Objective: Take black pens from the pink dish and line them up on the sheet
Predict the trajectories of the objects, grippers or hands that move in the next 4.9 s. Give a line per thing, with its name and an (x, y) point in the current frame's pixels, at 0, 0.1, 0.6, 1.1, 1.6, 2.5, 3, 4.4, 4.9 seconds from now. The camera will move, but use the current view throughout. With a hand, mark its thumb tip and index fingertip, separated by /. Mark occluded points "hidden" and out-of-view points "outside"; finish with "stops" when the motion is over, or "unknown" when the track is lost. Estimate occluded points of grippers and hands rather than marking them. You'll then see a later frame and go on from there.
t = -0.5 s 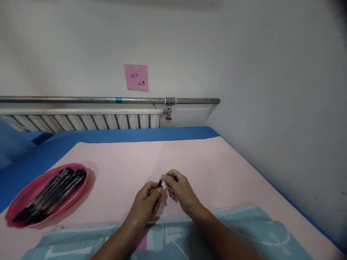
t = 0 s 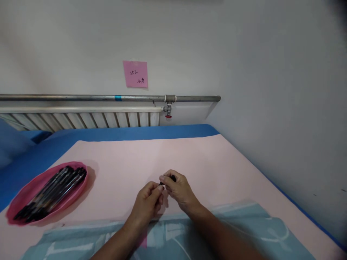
clear pen barrel with black ends: (159, 187) (160, 187) (159, 186) (160, 186) (159, 185) (160, 185) (159, 185) hidden (105, 189)
right hand: (161, 176)/(164, 181) (161, 175)/(163, 180) (161, 175)/(163, 179) (161, 175)/(165, 178) (161, 176)/(164, 178) (164, 173)/(164, 175) (163, 174)/(165, 172) (170, 166)/(174, 166) (167, 168)/(172, 168)

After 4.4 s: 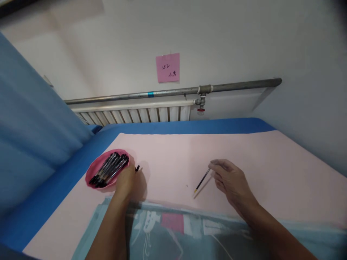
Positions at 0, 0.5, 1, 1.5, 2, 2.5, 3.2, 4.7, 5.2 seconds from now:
clear pen barrel with black ends: hidden (143, 175) (143, 173) (143, 171) (143, 171) (143, 171) (144, 181) (141, 182) (141, 182)
thin black ink refill: (202, 181) (201, 182) (191, 189) (177, 178) (151, 174) (149, 180) (149, 180) (144, 183) (143, 183)
clear and black pen cap: hidden hidden hidden (197, 168) (190, 178) (175, 182) (146, 189) (146, 181) (146, 179)
small metal pen tip: hidden hidden hidden hidden (182, 177) (165, 182) hidden (136, 195) (136, 195)
right hand: (208, 162)/(213, 163) (206, 164)/(210, 165) (196, 168)/(199, 169) (189, 167)/(192, 169) (182, 177)/(183, 179) (168, 182)/(169, 185) (145, 194)/(146, 192) (148, 191)/(150, 192) (146, 193)/(148, 194)

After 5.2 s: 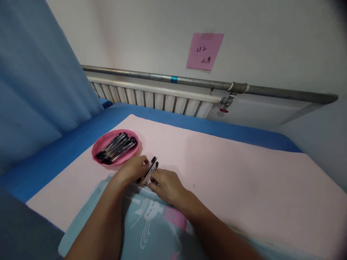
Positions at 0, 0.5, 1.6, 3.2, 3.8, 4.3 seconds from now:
clear pen barrel with black ends: hidden hidden hidden (110, 144) (141, 139) hidden
left hand: (149, 164)/(149, 166) (150, 164)/(149, 166) (147, 163)/(146, 165) (119, 146)/(119, 143) (145, 140)/(144, 138) unknown
right hand: (151, 182)/(153, 183) (154, 176)/(155, 174) (155, 171)/(149, 162) (159, 171)/(154, 168) (170, 162)/(165, 160) (266, 160)/(239, 166)

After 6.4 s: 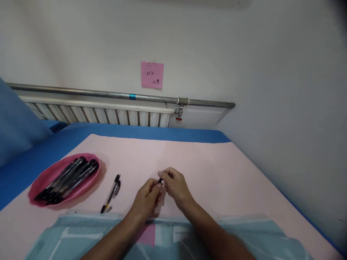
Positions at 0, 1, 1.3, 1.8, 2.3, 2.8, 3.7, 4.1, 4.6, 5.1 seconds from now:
clear pen barrel with black ends: (159, 184) (158, 182) (158, 182) (158, 183) (158, 184) (159, 189) (118, 192) stops
thin black ink refill: hidden hidden hidden hidden (163, 174) (168, 174) (162, 182) (146, 187) (126, 195) (126, 193)
clear and black pen cap: hidden (168, 182) (169, 183) (173, 178) (176, 173) hidden hidden hidden hidden hidden
left hand: (162, 182)/(161, 189) (160, 179)/(159, 188) (160, 178)/(159, 188) (160, 179)/(159, 188) (162, 181)/(161, 190) (163, 185)/(162, 193) (123, 181)/(121, 186) (117, 181)/(113, 177) (118, 190)/(117, 179) (116, 186)/(116, 179)
right hand: (160, 172)/(163, 177) (161, 170)/(161, 172) (160, 170)/(160, 172) (160, 170)/(163, 173) (170, 163)/(171, 165) (174, 163)/(176, 166) (168, 167)/(172, 169) (150, 170)/(152, 173) (127, 176)/(128, 177) (129, 182)/(129, 186)

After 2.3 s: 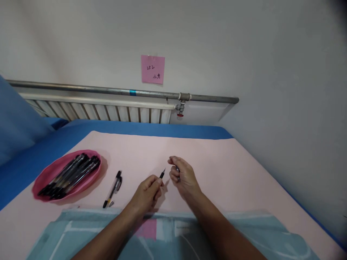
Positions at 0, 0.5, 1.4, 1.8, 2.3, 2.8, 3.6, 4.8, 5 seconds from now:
clear pen barrel with black ends: (159, 181) (160, 185) (119, 188) stops
thin black ink refill: (164, 170) (169, 170) (163, 178) (147, 183) (128, 190) (128, 189) (122, 190) (120, 188) (120, 188)
left hand: (163, 177)/(162, 186) (164, 181)/(163, 189) (124, 177)/(123, 182) (118, 177)/(114, 173) (119, 185)/(118, 175) (117, 182)/(117, 175) (120, 190)/(119, 177) (113, 201)/(119, 176) (114, 192)/(118, 178)
right hand: (171, 159)/(172, 161) (175, 159)/(177, 162) (170, 163)/(173, 166) (151, 166)/(153, 169) (129, 172)/(129, 173) (130, 178)/(130, 182) (125, 187)/(124, 190) (124, 187)/(123, 191) (123, 188)/(123, 192)

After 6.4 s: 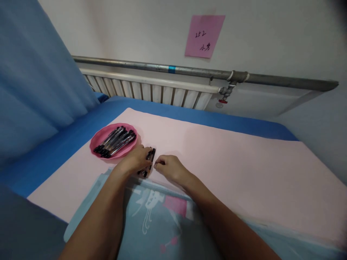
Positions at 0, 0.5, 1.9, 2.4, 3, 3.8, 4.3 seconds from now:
clear and black pen cap: hidden (161, 161) (154, 163) (154, 163) (154, 161) (154, 161) hidden
capped black pen: hidden hidden hidden hidden hidden (125, 132) (173, 161)
left hand: (150, 161)/(152, 153) (150, 162)/(152, 153) (150, 161)/(151, 156) (150, 161)/(152, 157) (143, 147)/(146, 143) (129, 129)/(131, 129) (175, 147)/(177, 153)
right hand: (156, 166)/(155, 169) (159, 165)/(154, 161) (158, 167)/(158, 170) (156, 168)/(157, 169) (160, 165)/(157, 168) (164, 157)/(159, 159) (176, 136)/(168, 142)

